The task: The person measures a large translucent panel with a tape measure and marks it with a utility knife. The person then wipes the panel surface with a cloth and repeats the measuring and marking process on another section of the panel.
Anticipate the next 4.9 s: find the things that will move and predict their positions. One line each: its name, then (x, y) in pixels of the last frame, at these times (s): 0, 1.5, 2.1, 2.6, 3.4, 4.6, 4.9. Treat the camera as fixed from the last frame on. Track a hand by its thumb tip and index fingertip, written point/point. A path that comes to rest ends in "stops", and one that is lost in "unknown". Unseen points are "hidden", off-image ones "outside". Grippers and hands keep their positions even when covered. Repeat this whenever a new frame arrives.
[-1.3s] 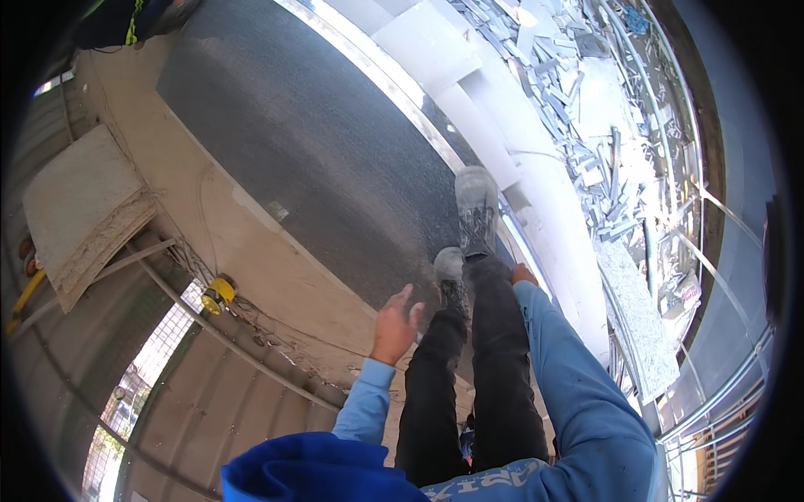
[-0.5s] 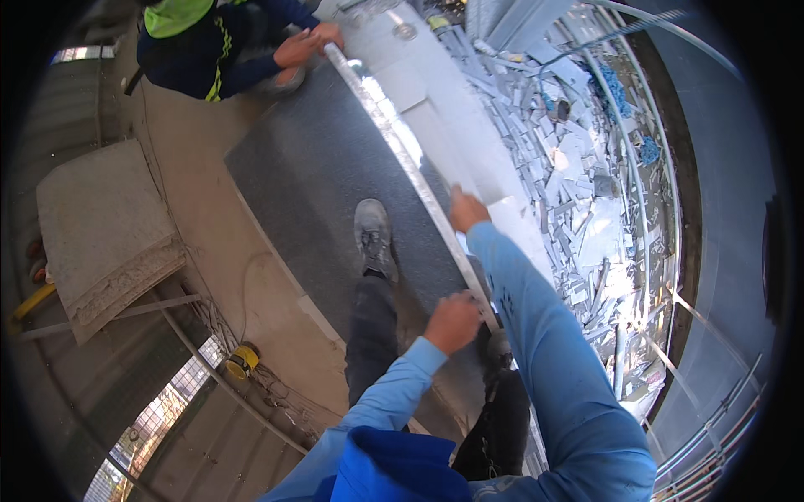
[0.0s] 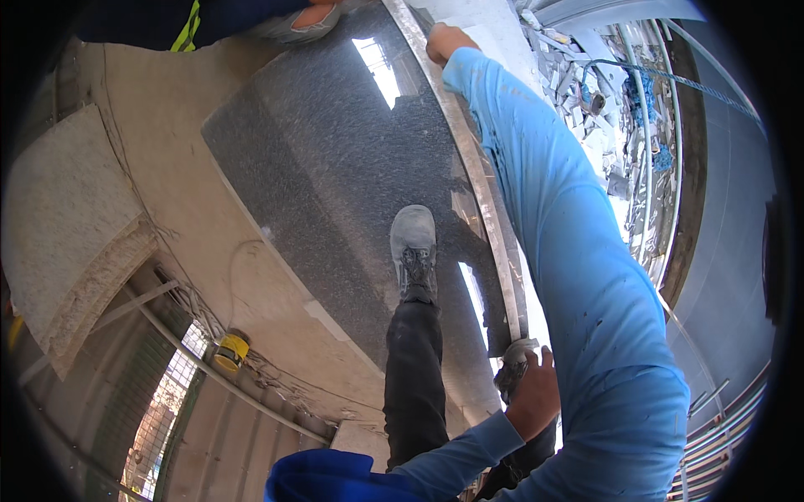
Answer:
utility knife: (423, 28) (530, 252) (522, 261) (516, 268) (528, 229) (528, 323) (549, 350)
left hand: (561, 386)/(565, 369) (540, 386)/(542, 370) (546, 401)/(550, 375) (532, 386)/(537, 367) (536, 387)/(541, 368) (521, 392)/(528, 373) (512, 394)/(517, 375)
right hand: (441, 45)/(442, 41) (540, 273)/(539, 267) (439, 40)/(439, 40) (523, 285)/(523, 278) (538, 253)/(537, 245) (532, 338)/(532, 331) (532, 356)/(531, 354)

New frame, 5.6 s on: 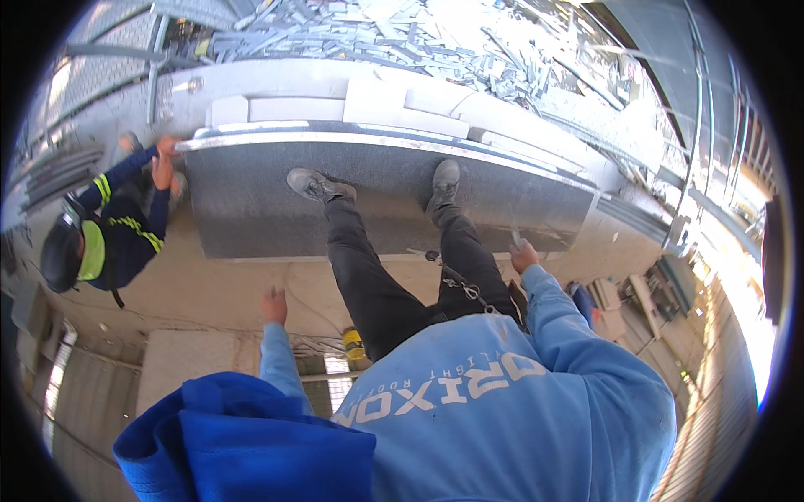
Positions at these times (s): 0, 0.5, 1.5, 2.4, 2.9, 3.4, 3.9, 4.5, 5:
utility knife: (516, 238) (517, 193) (518, 245) (529, 290) (510, 298) (571, 298) (605, 296) (633, 293) hidden
left hand: (283, 288)/(274, 286) (355, 250)/(342, 243) (351, 260)/(340, 253) (501, 218)/(493, 206) (513, 199)/(505, 189) (594, 173)/(590, 166) (601, 182)/(596, 175) (641, 206)/(638, 198) (657, 208)/(659, 200)
right hand: (513, 244)/(519, 242) (511, 205)/(513, 209) (510, 256)/(511, 260) (529, 289)/(524, 291) (512, 296)/(506, 300) (573, 292)/(566, 295) (552, 281)/(542, 286) (632, 289)/(626, 292) (576, 278)/(569, 280)

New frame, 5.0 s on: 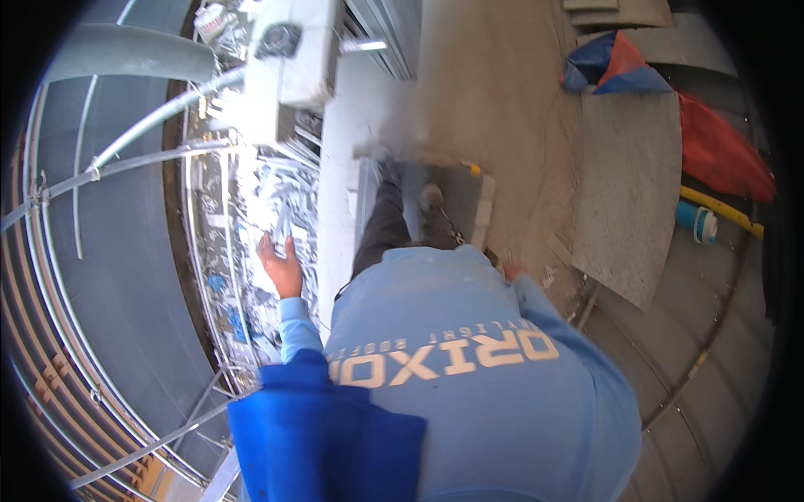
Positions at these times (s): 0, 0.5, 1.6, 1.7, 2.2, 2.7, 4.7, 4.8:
utility knife: hidden hidden (460, 109) (414, 148) (418, 405) (394, 462) (364, 476) (367, 476)
tape measure with green blade: (280, 40) (285, 39) (411, 325) (412, 341) (451, 409) (414, 454) (373, 483) (373, 480)
left hand: (289, 240)/(267, 234) (298, 48)/(279, 26) (388, 330)/(395, 323) (392, 354)/(395, 345) (448, 424)/(443, 413) (421, 463)/(411, 455) (368, 487)/(364, 476) (373, 485)/(366, 473)
right hand: (502, 264)/(506, 263) (496, 254)/(497, 264) (473, 132)/(471, 126) (426, 164)/(426, 161) (430, 406)/(418, 403) (415, 459)/(406, 454) (368, 482)/(362, 475) (369, 481)/(364, 473)

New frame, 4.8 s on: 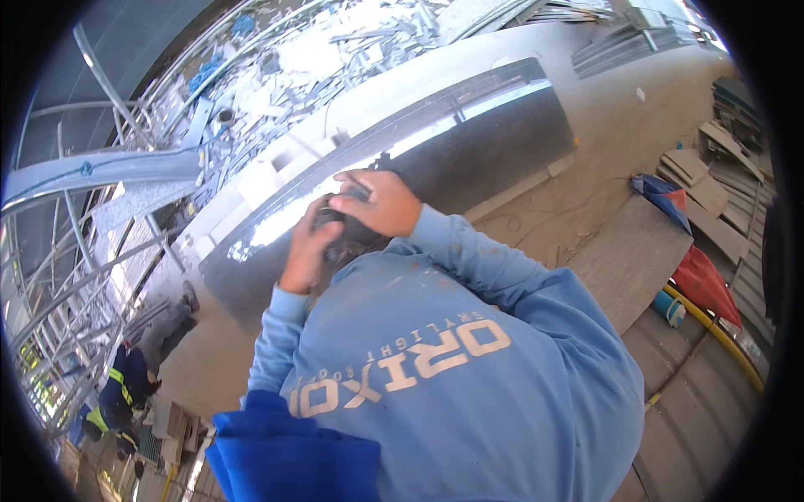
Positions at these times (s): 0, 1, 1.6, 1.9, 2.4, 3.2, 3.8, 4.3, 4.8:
utility knife: (352, 190) (571, 110) (447, 142) (539, 134) (459, 120) (443, 122) (457, 151) (407, 176) (306, 236)
tape measure with green blade: (330, 226) (283, 264) (364, 208) (241, 296) (300, 242) (302, 228) (258, 233) (239, 243) (248, 229)
left hand: (336, 225)/(335, 196) (300, 235)/(294, 244) (380, 187)/(374, 191) (273, 270)/(268, 278) (322, 214)/(319, 223) (319, 198)/(313, 210) (268, 206)/(259, 214) (240, 226)/(237, 231) (248, 218)/(247, 222)
right hand: (338, 207)/(341, 186) (571, 91)/(564, 94) (430, 144)/(434, 149) (500, 124)/(502, 130) (444, 121)/(446, 126) (431, 134)/(433, 137) (450, 166)/(451, 173) (399, 192)/(402, 203) (308, 256)/(310, 241)

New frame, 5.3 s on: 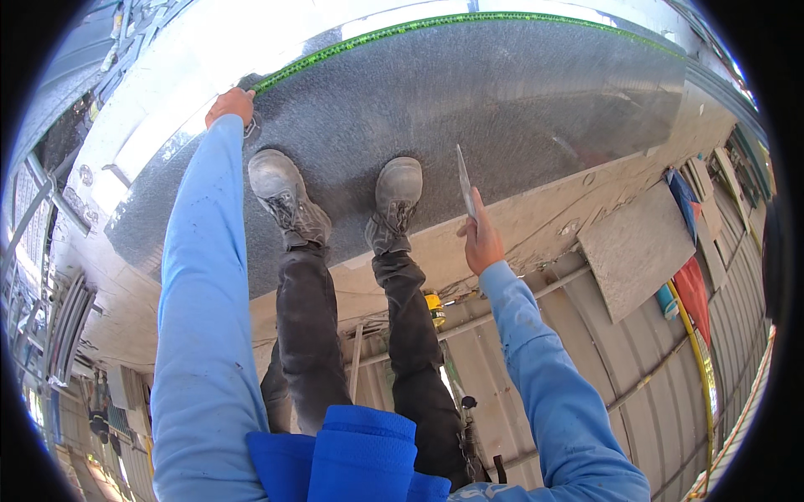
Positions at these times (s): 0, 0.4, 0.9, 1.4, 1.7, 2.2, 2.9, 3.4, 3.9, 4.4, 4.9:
utility knife: (466, 184) (433, 99) (403, 61) (400, 58) (400, 58) (398, 53) (396, 54) (400, 57) (398, 54) (478, 158) (483, 306)
tape measure with green blade: (246, 122) (246, 117) (237, 118) (237, 121) (238, 119) (239, 119) (238, 118) (236, 117) (235, 120) (241, 130) (302, 271)
left hand: (250, 93)/(238, 101) (250, 90)/(237, 96) (246, 90)/(236, 102) (246, 91)/(234, 100) (247, 90)/(233, 99) (244, 88)/(233, 99) (248, 88)/(233, 95) (246, 89)/(233, 97) (246, 89)/(234, 101) (253, 100)/(244, 107) (304, 249)/(302, 242)
right hand: (472, 222)/(476, 191) (450, 153)/(445, 111) (426, 111)/(415, 72) (422, 106)/(414, 68) (422, 101)/(413, 67) (422, 96)/(411, 61) (427, 91)/(413, 60) (421, 93)/(411, 60) (421, 89)/(409, 55) (498, 185)/(487, 155) (481, 320)/(481, 298)

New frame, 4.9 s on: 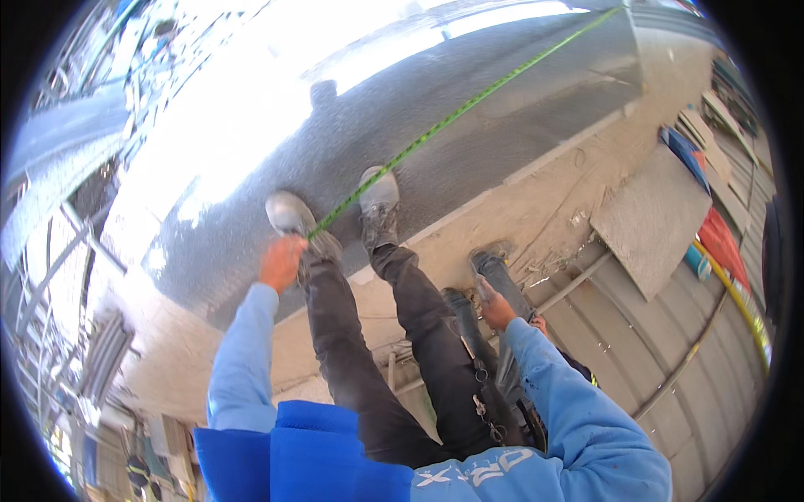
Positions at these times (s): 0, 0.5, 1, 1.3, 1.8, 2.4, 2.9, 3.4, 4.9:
utility knife: (484, 289) (506, 310) (511, 279) (511, 289) (515, 307) (514, 299) (514, 296) (487, 276) (434, 220)
tape measure with green blade: (299, 266) (328, 310) (322, 325) (331, 349) (350, 356) (372, 364) (368, 352) (352, 294) (338, 259)
left hand: (297, 245)/(298, 243) (340, 282)/(336, 285) (333, 302)/(326, 303) (342, 319)/(333, 323) (385, 298)/(369, 295) (387, 339)/(378, 342) (377, 327)/(371, 332) (352, 274)/(345, 278) (342, 240)/(336, 250)
right hand: (484, 302)/(481, 282) (502, 326)/(507, 305) (506, 289)/(512, 269) (506, 307)/(512, 291) (508, 320)/(515, 300) (513, 307)/(519, 290) (512, 302)/(516, 286) (488, 288)/(489, 271) (450, 247)/(442, 226)

